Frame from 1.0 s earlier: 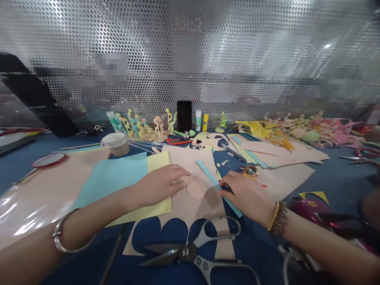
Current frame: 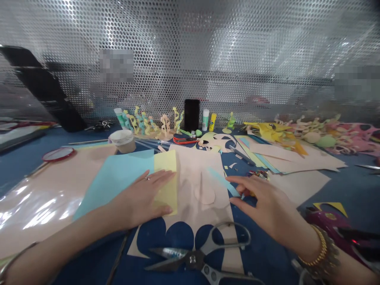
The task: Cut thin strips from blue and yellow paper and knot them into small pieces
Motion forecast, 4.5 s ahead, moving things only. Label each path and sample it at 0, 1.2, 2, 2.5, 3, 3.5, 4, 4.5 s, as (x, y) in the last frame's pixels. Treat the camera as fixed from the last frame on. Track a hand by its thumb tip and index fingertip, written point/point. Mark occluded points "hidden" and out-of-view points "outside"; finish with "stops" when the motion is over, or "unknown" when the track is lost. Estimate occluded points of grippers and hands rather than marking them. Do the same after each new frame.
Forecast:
thin blue paper strip: (229, 186) (214, 210) (225, 206) (226, 207) (221, 205) (221, 206) (220, 210) (221, 210)
left hand: (171, 205)/(174, 174) (225, 212)/(226, 212) (224, 209)/(231, 216) (227, 224)/(241, 217) (223, 203)/(219, 205) (222, 201)/(223, 217) (221, 204)/(221, 215) (223, 209)/(220, 215)
right hand: (235, 196)/(227, 180) (228, 205)/(237, 190) (233, 206)/(231, 208) (227, 206)/(228, 219) (226, 209)/(226, 207) (227, 210)/(227, 209) (228, 207)/(225, 207) (227, 211)/(225, 210)

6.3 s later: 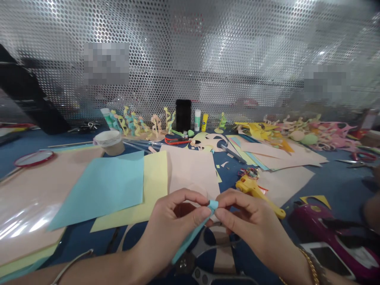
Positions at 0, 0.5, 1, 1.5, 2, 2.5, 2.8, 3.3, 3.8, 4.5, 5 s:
left hand: (214, 211)/(208, 203) (214, 217)/(215, 197) (212, 214)/(216, 200) (212, 217)/(218, 207) (212, 211)/(213, 200) (212, 210)/(215, 199) (214, 208)/(215, 206) (213, 209)/(211, 215) (214, 210)/(216, 209) (215, 212)/(216, 203) (212, 205)/(213, 205)
right hand: (214, 211)/(214, 216) (215, 206)/(214, 212) (215, 206)/(215, 213) (214, 206)/(214, 214) (214, 204)/(215, 212) (216, 197)/(219, 210) (213, 206)/(217, 214) (211, 208)/(216, 215) (216, 199)/(218, 211) (212, 206)/(217, 216) (216, 196)/(219, 208)

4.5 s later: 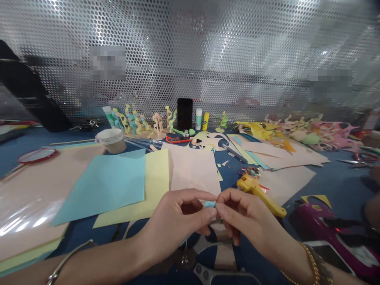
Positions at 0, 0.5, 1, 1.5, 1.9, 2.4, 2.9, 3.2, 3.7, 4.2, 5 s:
thin blue paper strip: (210, 205) (213, 199) (212, 200) (212, 198) (212, 197) (212, 196) (212, 199) (212, 200) stops
left hand: (217, 209)/(217, 201) (213, 202)/(214, 202) (215, 205)/(215, 200) (213, 202)/(208, 204) (212, 201)/(211, 198) (211, 201)/(210, 192) (213, 201)/(210, 198) (212, 202)/(204, 199) (213, 201)/(207, 202) (213, 202)/(209, 202) (217, 207)/(215, 194)
right hand: (213, 203)/(218, 213) (218, 193)/(220, 205) (216, 197)/(219, 207) (218, 197)/(221, 202) (220, 191)/(218, 201) (217, 194)/(217, 202) (216, 196)/(219, 206) (217, 198)/(219, 207) (216, 201)/(218, 204) (215, 203)/(219, 208) (215, 197)/(217, 205)

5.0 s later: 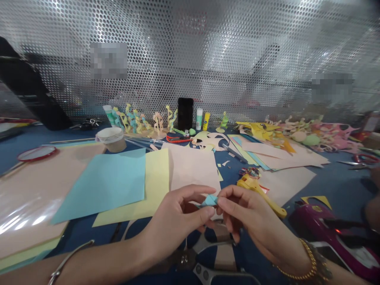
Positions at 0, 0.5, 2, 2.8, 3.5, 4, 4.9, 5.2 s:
left hand: (218, 207)/(216, 193) (215, 204)/(211, 193) (214, 204)/(216, 200) (215, 206)/(210, 195) (211, 208)/(209, 193) (209, 203)/(206, 206) (212, 202)/(210, 203) (213, 204)/(209, 212)

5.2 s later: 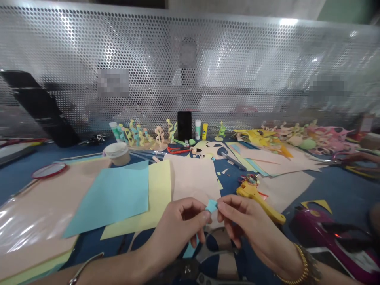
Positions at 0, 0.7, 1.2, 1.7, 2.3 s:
left hand: (212, 212)/(209, 221) (212, 215)/(209, 209) (212, 211)/(210, 219) (212, 210)/(214, 214) (211, 208)/(210, 217)

